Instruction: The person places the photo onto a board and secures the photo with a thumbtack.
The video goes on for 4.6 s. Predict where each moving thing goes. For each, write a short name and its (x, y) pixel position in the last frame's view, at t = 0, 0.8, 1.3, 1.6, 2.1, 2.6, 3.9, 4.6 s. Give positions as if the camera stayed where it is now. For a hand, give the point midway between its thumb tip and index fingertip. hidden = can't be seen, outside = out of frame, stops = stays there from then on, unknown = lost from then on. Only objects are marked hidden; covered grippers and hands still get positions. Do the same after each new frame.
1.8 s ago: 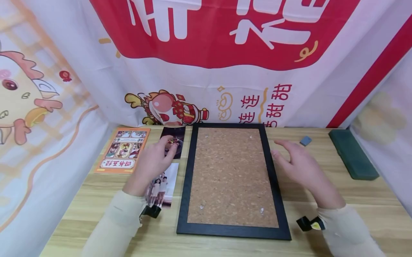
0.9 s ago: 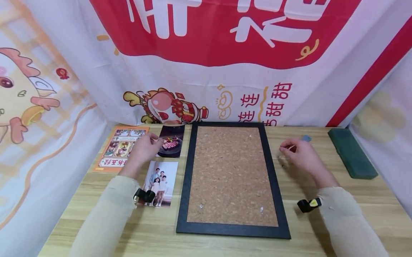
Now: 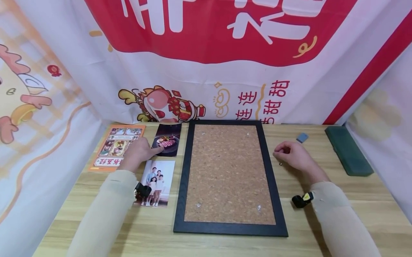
dark food photo: (167, 141) (166, 141) (167, 141) (166, 141) (169, 138) (178, 139) (204, 142) (212, 141)
metal thumbtack: (275, 154) (278, 155) (280, 153) (280, 150) (277, 148) (279, 146) (276, 145) (264, 141)
left hand: (153, 151) (151, 152) (152, 146) (152, 142) (155, 138) (163, 137) (188, 140) (199, 141)
right hand: (271, 152) (275, 154) (278, 151) (277, 148) (275, 147) (274, 146) (273, 144) (262, 142)

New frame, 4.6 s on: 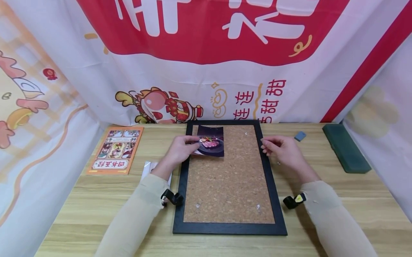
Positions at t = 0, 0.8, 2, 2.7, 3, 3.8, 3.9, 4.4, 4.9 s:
dark food photo: (210, 141) (219, 143) (223, 142) stops
metal thumbtack: (262, 140) (242, 137) (225, 127) stops
left hand: (197, 141) (206, 144) (211, 144) stops
right hand: (259, 141) (240, 138) (223, 127) (220, 127) (220, 127) (221, 127) stops

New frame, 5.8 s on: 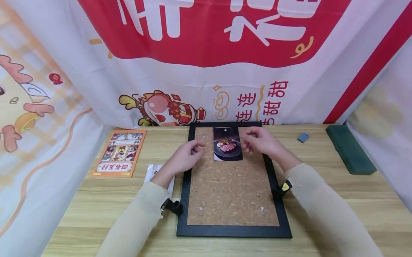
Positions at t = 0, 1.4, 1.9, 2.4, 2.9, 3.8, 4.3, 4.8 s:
left hand: (201, 148) (160, 164) (148, 169) (149, 169) (150, 171) (144, 169) (142, 170) (144, 164)
right hand: (239, 137) (279, 161) stops

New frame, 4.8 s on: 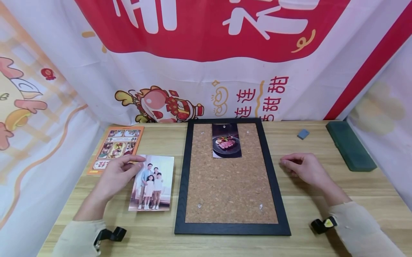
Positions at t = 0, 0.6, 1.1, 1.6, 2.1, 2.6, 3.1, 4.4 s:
family photo: (153, 183) (164, 183) (176, 182) (194, 182) (209, 183) (215, 185) (223, 185) (230, 185)
metal thumbtack: (280, 161) (279, 158) (280, 159) (280, 159) (279, 158) (277, 160) (271, 159) (248, 160)
left hand: (141, 161) (152, 161) (163, 161) (177, 162) (191, 164) (199, 165) (206, 166) (214, 168)
right hand: (277, 161) (276, 159) (277, 160) (278, 160) (277, 158) (274, 160) (269, 159) (245, 161)

